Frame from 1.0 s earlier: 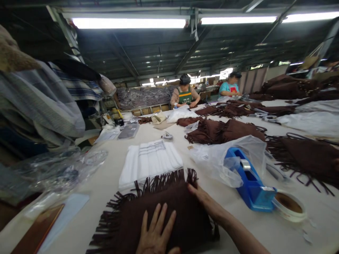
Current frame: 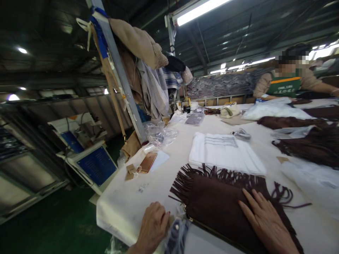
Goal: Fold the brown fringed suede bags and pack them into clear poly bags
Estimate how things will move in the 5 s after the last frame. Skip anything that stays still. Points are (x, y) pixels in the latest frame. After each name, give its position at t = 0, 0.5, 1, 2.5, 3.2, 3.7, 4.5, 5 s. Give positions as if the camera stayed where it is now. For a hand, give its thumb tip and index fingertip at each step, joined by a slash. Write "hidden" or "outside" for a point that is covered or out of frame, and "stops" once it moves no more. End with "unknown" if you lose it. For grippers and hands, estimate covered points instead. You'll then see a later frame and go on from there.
brown fringed suede bag: (230, 208) (231, 209) (230, 208) (231, 208) (232, 213) (235, 216) (217, 216) (224, 213)
left hand: (167, 210)/(166, 218) (184, 204)/(182, 214) (189, 209)/(190, 211) (251, 223)/(251, 201) (209, 167)/(211, 176) (221, 170)/(230, 178) (239, 231)/(255, 230) unknown
right hand: (256, 213)/(238, 202) (256, 214)/(238, 203) (257, 214)/(239, 203) (250, 206)/(243, 192) (279, 188)/(275, 203) (259, 173)/(237, 173) outside/(260, 237) unknown

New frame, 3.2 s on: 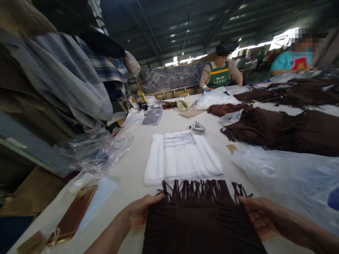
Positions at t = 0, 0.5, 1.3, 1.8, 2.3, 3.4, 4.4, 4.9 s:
brown fringed suede bag: (200, 224) (205, 233) (187, 233) (192, 227) (198, 221) stops
left hand: (164, 195)/(169, 204) (178, 195)/(190, 197) outside unknown
right hand: (236, 195)/(236, 215) (217, 188)/(197, 188) outside outside outside (191, 171)/(191, 170) (190, 163)/(189, 166) (196, 164)/(193, 168)

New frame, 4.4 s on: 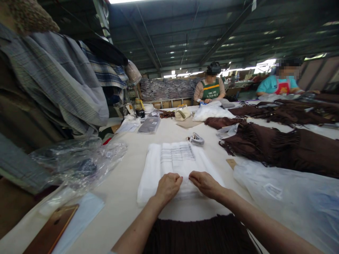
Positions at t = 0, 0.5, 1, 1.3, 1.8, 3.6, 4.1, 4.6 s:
brown fringed suede bag: (199, 238) (199, 238) (199, 238) (199, 238) (199, 238) (199, 238) outside outside
clear poly bag: (177, 173) (178, 171) (182, 178) (185, 178) (185, 184) hidden hidden outside
left hand: (180, 177)/(180, 186) (163, 182)/(169, 183) (136, 193)/(140, 192) (142, 201)/(140, 198) (141, 202)/(146, 205) unknown
right hand: (190, 178)/(189, 182) (197, 180)/(194, 185) (234, 193)/(225, 188) (237, 196)/(231, 194) (231, 197)/(232, 196) unknown

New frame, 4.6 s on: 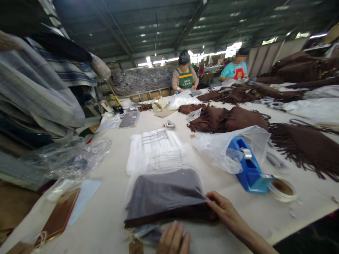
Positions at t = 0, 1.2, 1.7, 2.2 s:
brown fringed suede bag: (167, 199) (165, 196) (169, 192) (170, 193)
clear poly bag: (167, 187) (166, 185) (172, 182) (173, 185)
right hand: (205, 199)/(205, 204) (215, 212)/(210, 211) unknown

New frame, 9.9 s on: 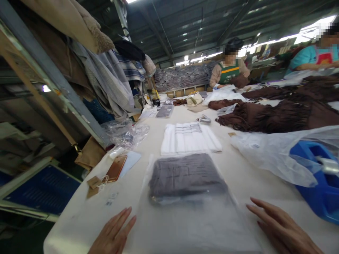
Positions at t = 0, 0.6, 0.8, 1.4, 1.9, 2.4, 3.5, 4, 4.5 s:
brown fringed suede bag: (185, 179) (188, 180) (187, 181) (187, 181) (186, 188) (183, 188) hidden hidden (184, 187)
clear poly bag: (188, 198) (188, 190) (188, 191) (187, 186) (186, 190) (183, 189) hidden hidden (180, 189)
piece of clear tape: hidden hidden hidden hidden hidden hidden hidden outside (259, 221)
left hand: (121, 233)/(137, 218) (143, 223)/(151, 209) (142, 216)/(148, 204) (142, 197)/(142, 207) (143, 196)/(145, 201) (154, 189)/(150, 179) unknown
right hand: (257, 222)/(242, 205) (237, 219)/(224, 207) (235, 212)/(223, 206) (226, 195)/(226, 207) (220, 188)/(222, 197) (219, 190)/(220, 195) outside outside (262, 224)/(270, 239)

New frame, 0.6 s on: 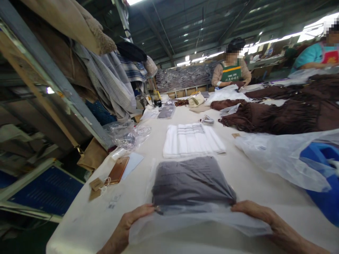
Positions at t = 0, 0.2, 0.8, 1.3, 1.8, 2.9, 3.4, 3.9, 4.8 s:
brown fringed suede bag: (192, 183) (191, 185) (191, 184) (190, 192) (187, 191) hidden hidden (187, 190) (189, 191)
clear poly bag: (192, 194) (192, 195) (191, 190) (190, 194) (187, 193) hidden hidden (184, 193) (184, 193)
piece of clear tape: hidden hidden hidden hidden hidden hidden outside (270, 230) (209, 187)
left hand: (147, 229)/(154, 215) (145, 222)/(151, 209) (145, 201)/(145, 212) (146, 200)/(148, 205) (158, 193)/(153, 182) unknown
right hand: (245, 226)/(230, 213) (243, 219)/(229, 212) (232, 200)/(233, 213) (226, 192)/(227, 202) (224, 194)/(225, 199) outside outside (273, 233)/(283, 250) (212, 186)/(208, 178)

